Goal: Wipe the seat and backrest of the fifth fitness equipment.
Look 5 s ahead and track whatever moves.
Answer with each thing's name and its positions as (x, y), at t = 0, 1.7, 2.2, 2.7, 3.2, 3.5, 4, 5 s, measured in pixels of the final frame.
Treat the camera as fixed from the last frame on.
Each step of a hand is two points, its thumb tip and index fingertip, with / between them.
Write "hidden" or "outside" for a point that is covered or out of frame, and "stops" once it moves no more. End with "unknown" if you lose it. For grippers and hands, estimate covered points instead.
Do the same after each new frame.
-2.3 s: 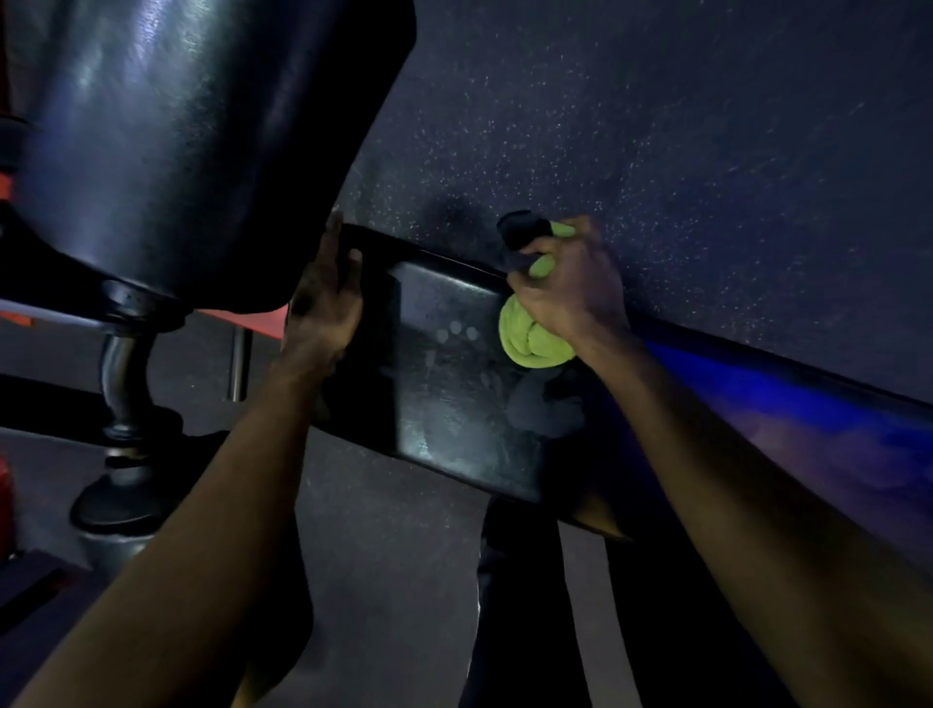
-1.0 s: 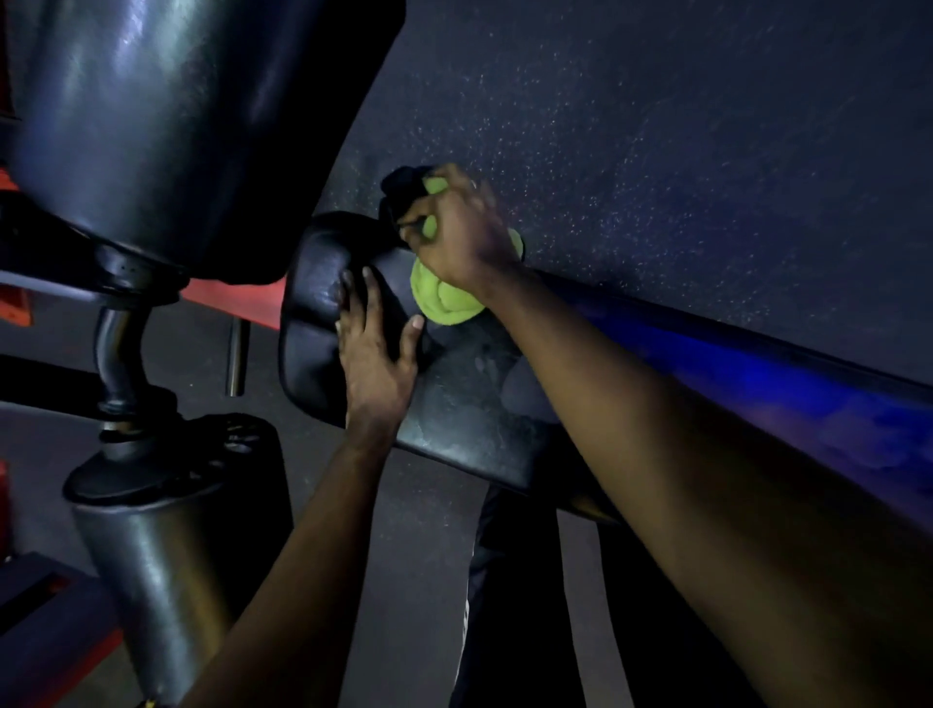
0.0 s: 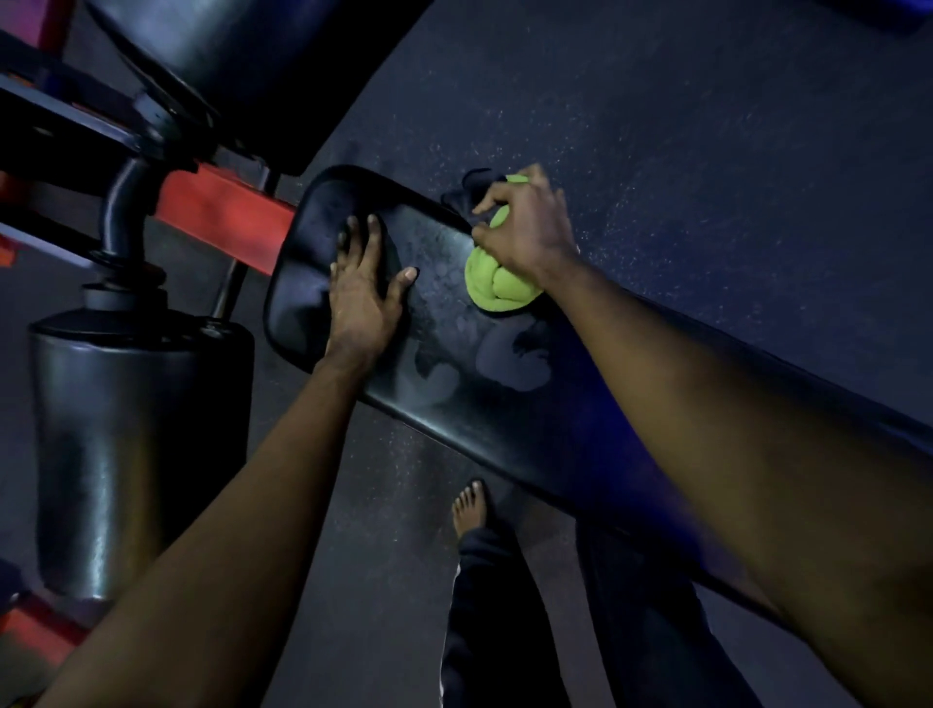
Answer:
green and gray cleaning cloth: (500, 251) hidden hidden (393, 422) (460, 446) (554, 492) (644, 546) (767, 623)

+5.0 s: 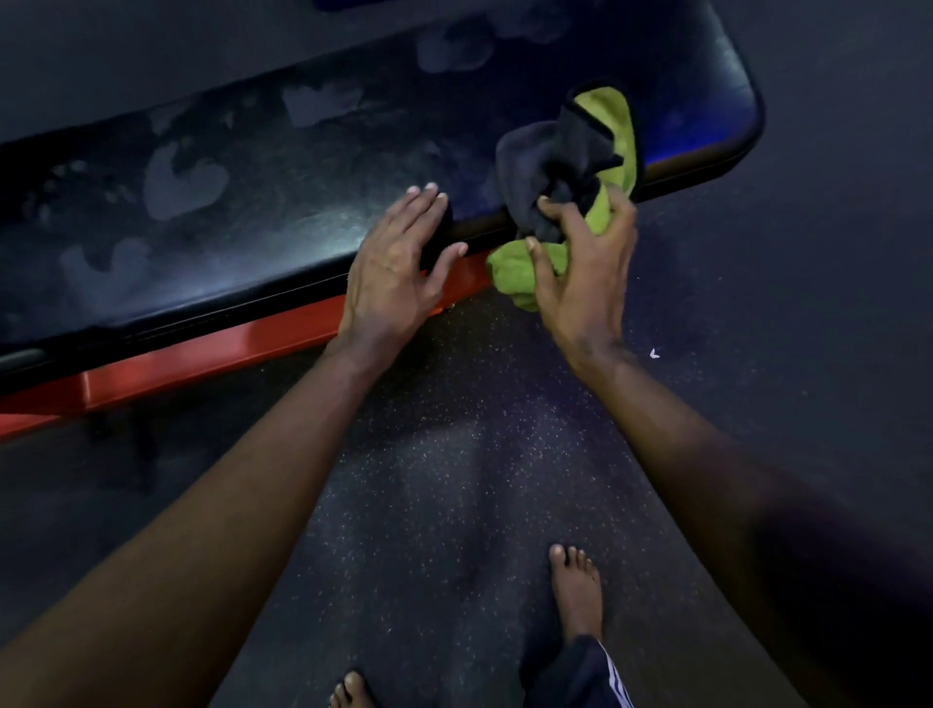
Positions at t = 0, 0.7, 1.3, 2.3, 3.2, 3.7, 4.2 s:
green and gray cleaning cloth: (567, 182) (708, 174) (742, 180) (768, 163) (751, 82) (734, 35) outside
left hand: (463, 240)/(438, 192) (643, 170)/(628, 116) (686, 155)/(672, 98) (707, 79)/(689, 42) (684, 7)/outside (674, 20)/outside (679, 1)/outside
right hand: (537, 245)/(550, 212) (662, 205)/(687, 187) (752, 156)/(767, 133) (766, 124)/(757, 115) (737, 35)/(723, 30) outside outside

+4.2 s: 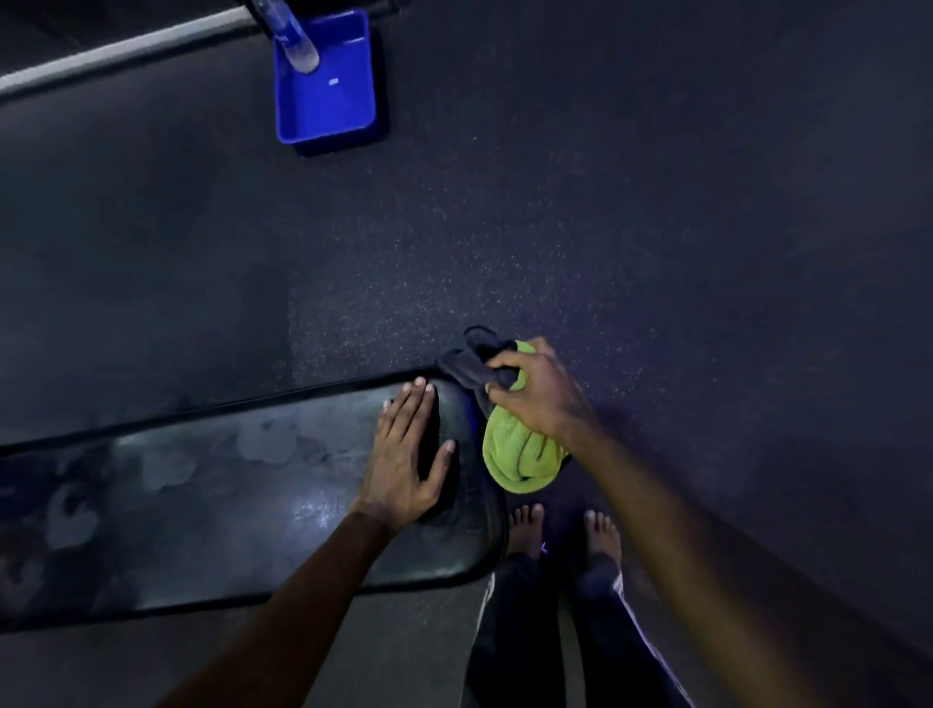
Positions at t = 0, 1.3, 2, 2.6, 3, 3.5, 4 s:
green and gray cleaning cloth: (515, 416) hidden hidden hidden outside outside outside

